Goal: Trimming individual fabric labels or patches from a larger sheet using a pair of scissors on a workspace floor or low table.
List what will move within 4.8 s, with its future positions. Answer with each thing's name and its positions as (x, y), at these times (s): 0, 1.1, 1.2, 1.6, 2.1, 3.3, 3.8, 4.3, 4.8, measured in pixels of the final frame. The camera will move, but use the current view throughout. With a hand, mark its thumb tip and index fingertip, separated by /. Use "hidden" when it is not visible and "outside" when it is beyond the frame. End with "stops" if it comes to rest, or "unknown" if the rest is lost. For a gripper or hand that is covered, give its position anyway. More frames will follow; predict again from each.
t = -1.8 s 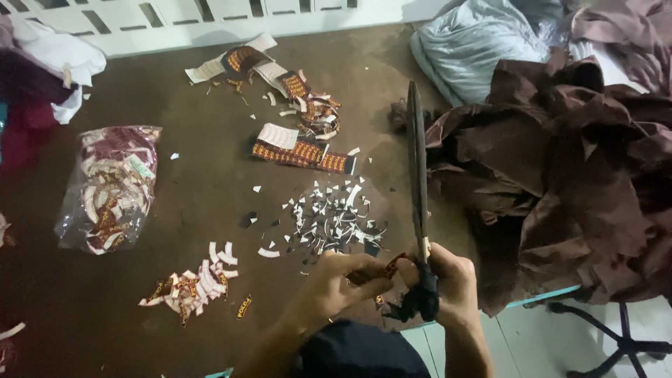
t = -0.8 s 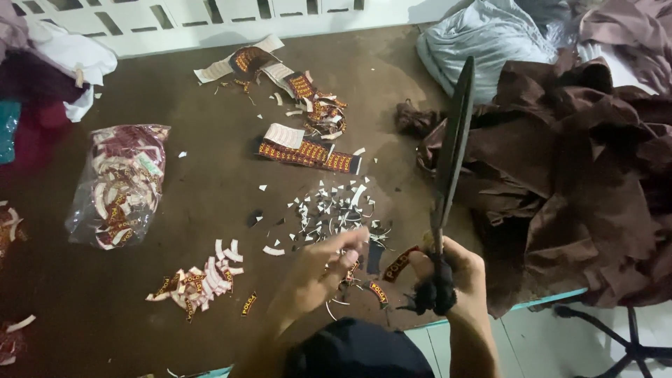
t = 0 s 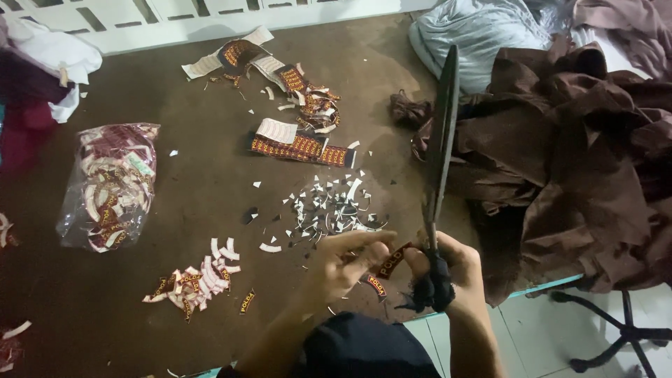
large scissors with black wrapped handles: (435, 191) (421, 191) (421, 192) (423, 193) (430, 190) (435, 183) (427, 184) (414, 188) (413, 192)
left hand: (382, 253)/(394, 240) (387, 256)/(390, 245) (390, 265)/(393, 255) (392, 284)/(398, 261) (391, 294)/(389, 295) (395, 273)/(399, 263) (381, 264)/(387, 231) (386, 262)/(391, 257) (391, 265)/(396, 250)
right hand: (404, 252)/(417, 267) (400, 253)/(405, 261) (401, 251)/(404, 262) (401, 251)/(408, 263) (403, 249)/(414, 262) (404, 241)/(415, 256) (399, 241)/(408, 252) (394, 248)/(398, 257) (393, 252)/(404, 264)

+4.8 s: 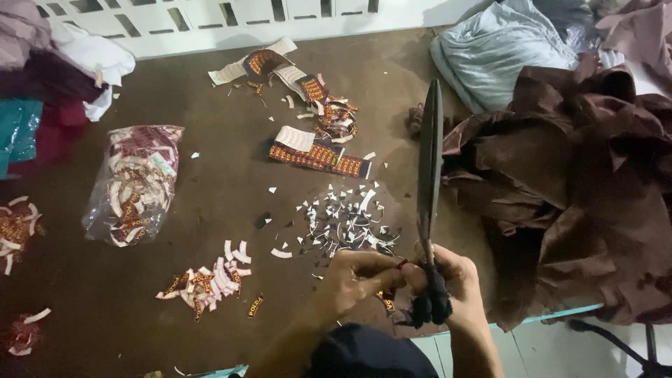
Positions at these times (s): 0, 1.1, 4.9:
large scissors with black wrapped handles: (426, 210) (441, 204) (429, 203)
curved maroon POLDA label: (401, 267) (401, 266) (384, 265)
left hand: (400, 281)/(406, 267) (399, 290)/(405, 272) (374, 272)/(373, 249)
right hand: (403, 269)/(413, 281) (410, 259)/(426, 272) (397, 253)/(394, 250)

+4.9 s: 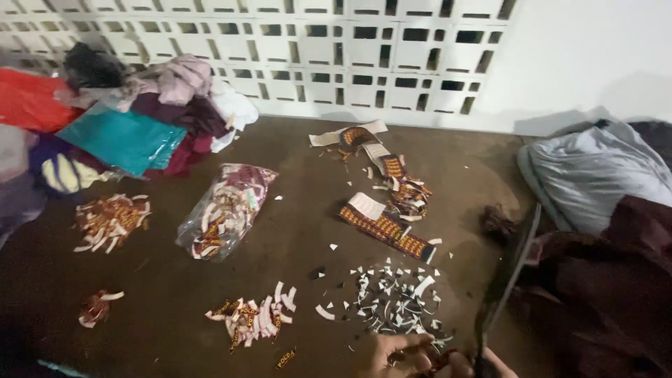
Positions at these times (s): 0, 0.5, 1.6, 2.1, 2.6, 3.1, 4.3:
large scissors with black wrapped handles: (498, 310) (481, 301) (488, 339) (481, 341) (483, 349) (486, 351) (492, 361)
curved maroon POLDA label: (436, 362) (431, 333) (364, 294) (304, 304) (301, 313) stops
curved maroon POLDA label: (286, 358) (286, 358) (286, 358) (286, 358) (286, 358) (288, 353) (377, 349)
left hand: (428, 365)/(429, 340) (425, 328)/(434, 334) (364, 295)/(360, 287) (299, 308)/(296, 306) (298, 310)/(294, 309) (298, 322)/(289, 329) (378, 357)/(378, 357)
right hand: (451, 353)/(448, 348) (448, 346)/(451, 358) (471, 375)/outside outside outside outside outside

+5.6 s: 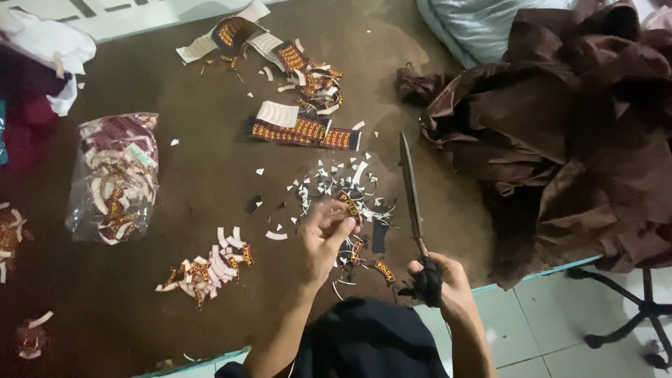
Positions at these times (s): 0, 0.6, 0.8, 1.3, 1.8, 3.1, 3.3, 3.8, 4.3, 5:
large scissors with black wrapped handles: (416, 223) (416, 189) (428, 182) (414, 190) (407, 188) (387, 244) (377, 246) (376, 246) (374, 246) (390, 229)
curved maroon POLDA label: (349, 206) (393, 232) (400, 231) (391, 236) (385, 229) (342, 224) (336, 221) (332, 220) (323, 222) (273, 203)
left hand: (352, 222)/(348, 208) (383, 243)/(383, 247) (345, 218)/(357, 240) (350, 205)/(357, 222) (357, 206)/(372, 226) (353, 214)/(356, 206) (345, 209)/(352, 206) (342, 208)/(346, 204) (338, 211)/(343, 205) (324, 211)/(315, 201)
right hand: (408, 260)/(413, 275) (381, 239)/(387, 246) (390, 239)/(397, 244) (384, 252)/(393, 259) (376, 244)/(384, 253) (406, 303)/(385, 270) (396, 304)/(376, 287) (394, 303)/(389, 297) (380, 296)/(391, 297) (397, 283)/(393, 276)

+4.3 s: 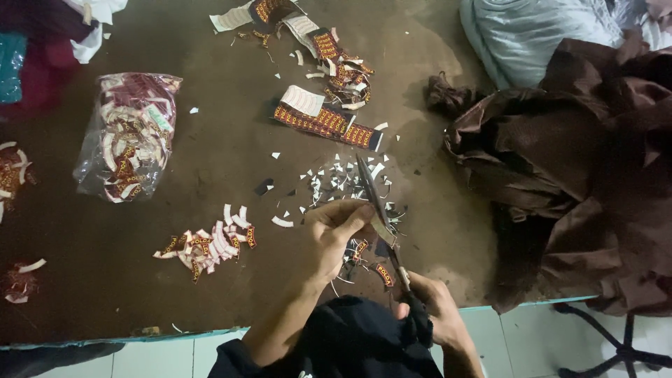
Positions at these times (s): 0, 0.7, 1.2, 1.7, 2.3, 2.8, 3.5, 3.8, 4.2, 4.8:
large scissors with black wrapped handles: (394, 254) (409, 239) (424, 233) (429, 233) (420, 231) (421, 197) (444, 184) (480, 176) (503, 169) (433, 211)
curved maroon POLDA label: (382, 230) (336, 203) (239, 221) (233, 227) hidden hidden hidden hidden hidden hidden
curved maroon POLDA label with dark edging: (360, 249) (360, 249) (360, 249) (364, 247) (353, 225) (376, 238) (381, 239) (389, 233) (403, 226) (351, 210)
left hand: (368, 214)/(372, 208) (352, 212)/(345, 200) (244, 229)/(240, 218) (368, 257)/(362, 244) (356, 221)/(353, 213) (374, 246)/(375, 243) (384, 237)/(384, 231) (330, 215)/(315, 177) (345, 261)/(354, 257) (357, 216)/(369, 206)
right hand: (396, 306)/(401, 307) (410, 295)/(403, 286) (419, 281)/(411, 281) (418, 282)/(413, 281) (405, 276)/(404, 277) (380, 246)/(389, 233) (389, 242)/(399, 238) (410, 232)/(419, 230) (421, 223)/(433, 220) (415, 241)/(411, 258)

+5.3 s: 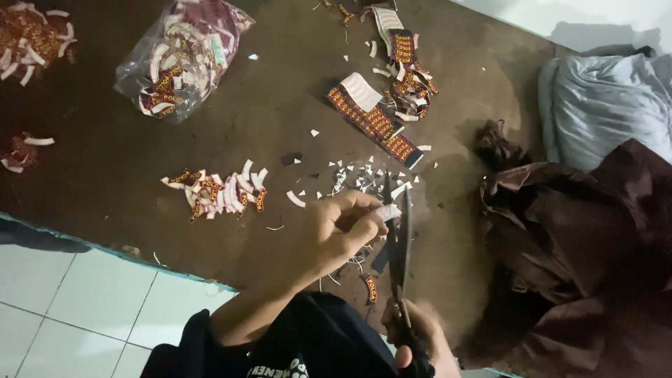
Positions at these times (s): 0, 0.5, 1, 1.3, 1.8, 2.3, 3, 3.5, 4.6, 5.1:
curved maroon POLDA label with dark edging: (384, 214) (378, 222) (381, 223) (381, 223) (379, 224) (382, 224) (381, 221) (372, 198) (361, 207) (359, 207)
left hand: (377, 224)/(386, 215) (381, 222)/(384, 230) (382, 229)/(385, 229) (379, 229)/(381, 228) (381, 227)/(381, 236) (383, 226)/(381, 231) (380, 226)/(389, 227) (364, 201)/(364, 197) (373, 223)/(371, 207) (370, 226)/(369, 205)
right hand: (407, 349)/(386, 334) (393, 339)/(399, 341) (394, 341)/(398, 340) (393, 338)/(403, 339) (391, 335)/(397, 339) (392, 337)/(401, 339) (390, 331)/(399, 337) (400, 336)/(394, 336) (392, 331)/(394, 335) (387, 333)/(398, 335)

